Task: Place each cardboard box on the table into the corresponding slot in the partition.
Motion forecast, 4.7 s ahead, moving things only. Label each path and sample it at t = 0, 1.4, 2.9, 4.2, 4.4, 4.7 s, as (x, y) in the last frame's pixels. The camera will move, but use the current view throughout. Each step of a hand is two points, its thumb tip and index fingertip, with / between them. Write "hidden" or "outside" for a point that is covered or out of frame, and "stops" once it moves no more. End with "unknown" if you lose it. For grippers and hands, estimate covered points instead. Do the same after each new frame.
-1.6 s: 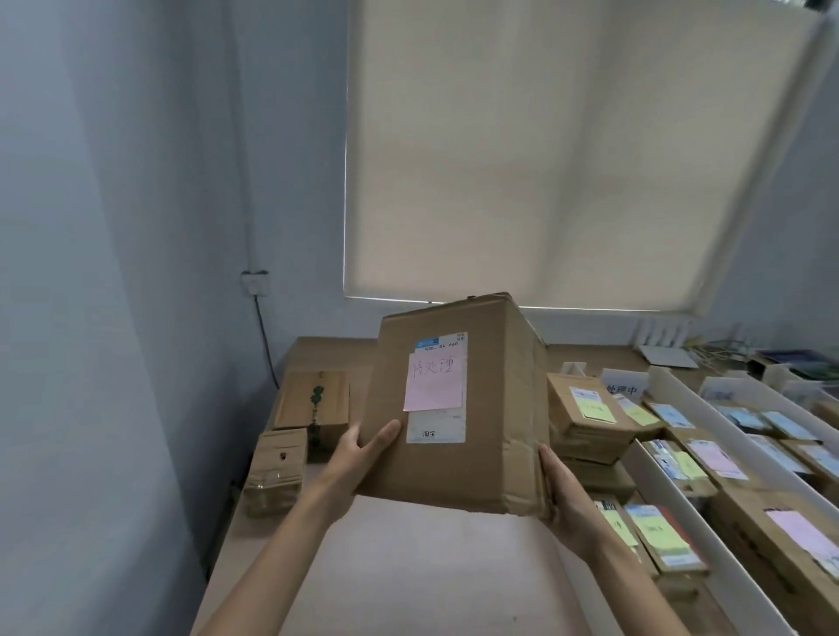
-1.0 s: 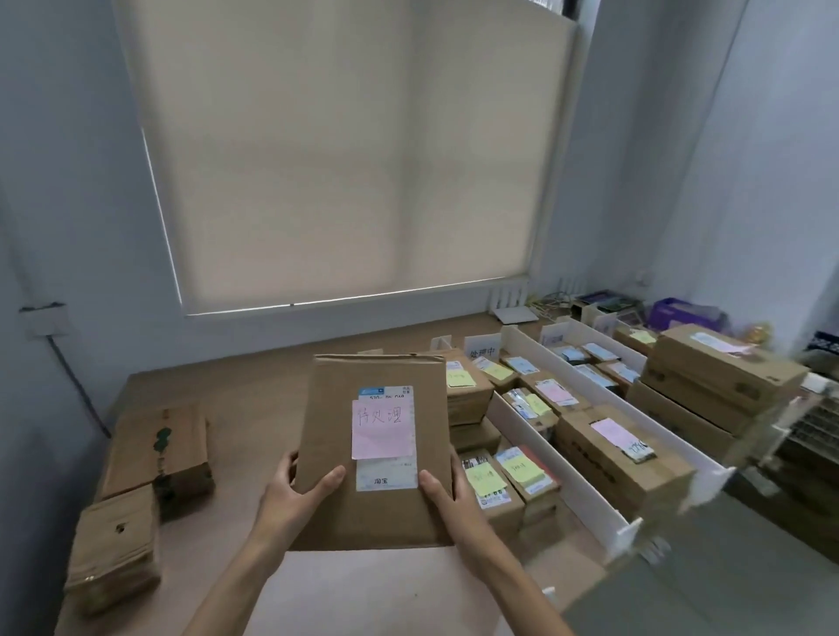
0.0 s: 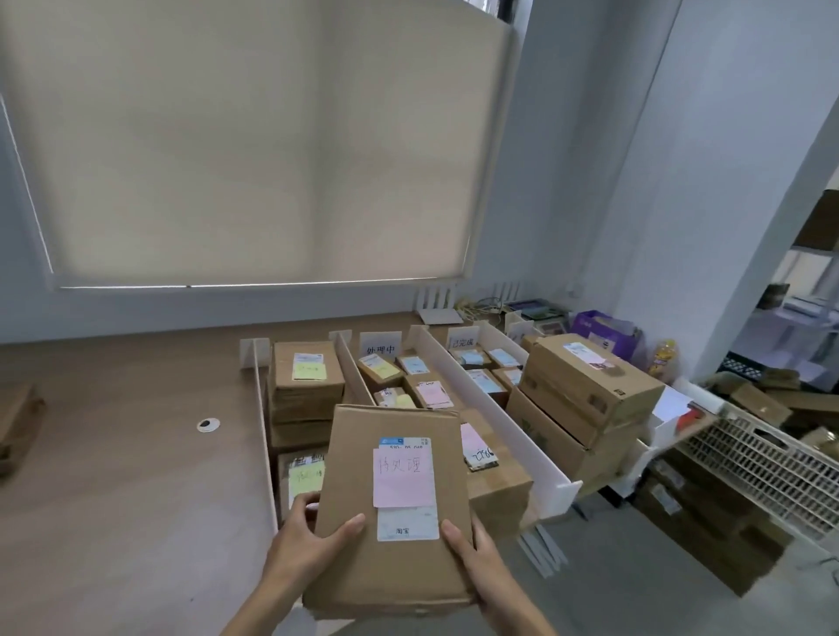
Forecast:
large cardboard box with pink note: (396, 509) (334, 437) (290, 440) stops
left hand: (365, 514)/(328, 491) (289, 435)/(283, 426) outside outside outside outside
right hand: (436, 526)/(443, 499) (371, 424)/(376, 415) outside outside outside outside

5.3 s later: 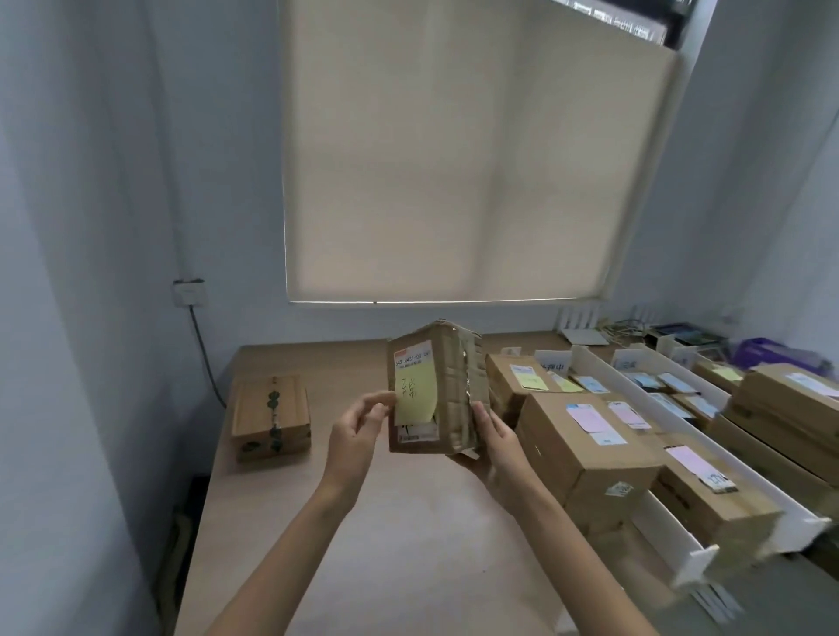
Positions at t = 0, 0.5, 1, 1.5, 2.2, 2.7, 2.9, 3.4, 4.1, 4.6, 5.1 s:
small crumpled cardboard box with yellow note: (437, 391) (434, 424) (568, 476) outside outside outside outside outside outside (778, 349) (814, 342)
left hand: (382, 401)/(397, 394) (426, 433)/(396, 408) (549, 469)/(533, 440) outside outside outside outside outside outside/(838, 361) (764, 363)/(750, 357) (792, 348)/(785, 345)
right hand: (471, 403)/(455, 402) (483, 431)/(470, 428) (603, 509)/(605, 490) outside outside outside outside outside outside (773, 361)/(760, 358) (798, 347)/(787, 345)

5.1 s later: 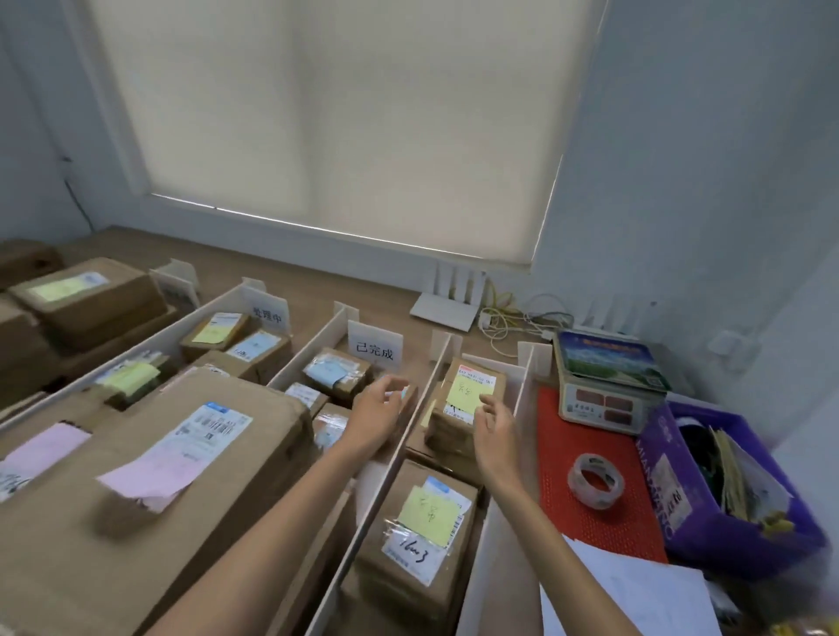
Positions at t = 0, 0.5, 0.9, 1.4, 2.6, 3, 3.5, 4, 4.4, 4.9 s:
flat cardboard box with green-printed tape: hidden (1, 265) (1, 265) (1, 265) (1, 265) (1, 265) (1, 265) (2, 267) outside outside
left hand: (399, 391)/(412, 383) outside unknown
right hand: (480, 408)/(478, 396) outside unknown

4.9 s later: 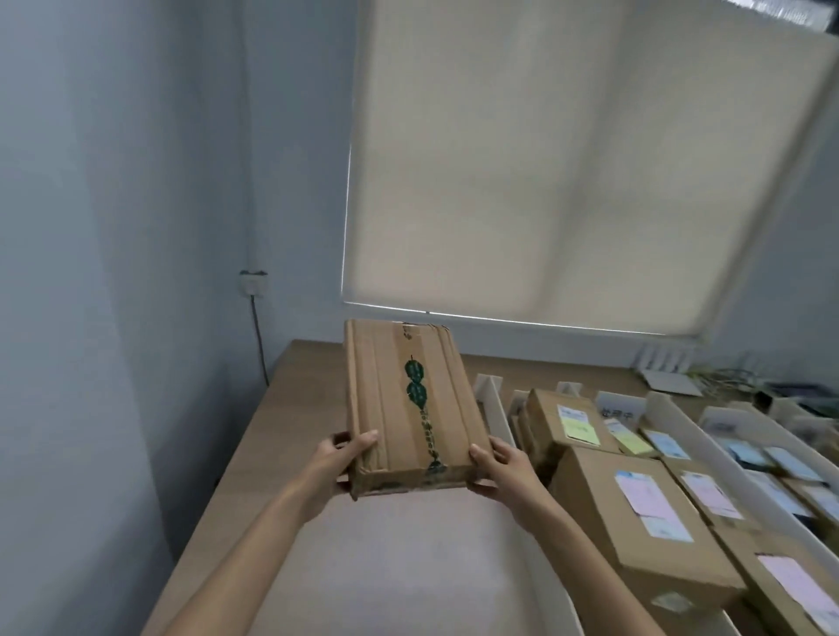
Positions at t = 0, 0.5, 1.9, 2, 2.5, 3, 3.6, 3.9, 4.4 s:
flat cardboard box with green-printed tape: (413, 407) (496, 430) outside outside outside outside outside outside outside
left hand: (385, 435)/(371, 442) (512, 546)/(457, 445) outside/(703, 610) outside outside outside outside outside outside
right hand: (470, 452)/(469, 437) (485, 460)/(519, 431) outside outside unknown

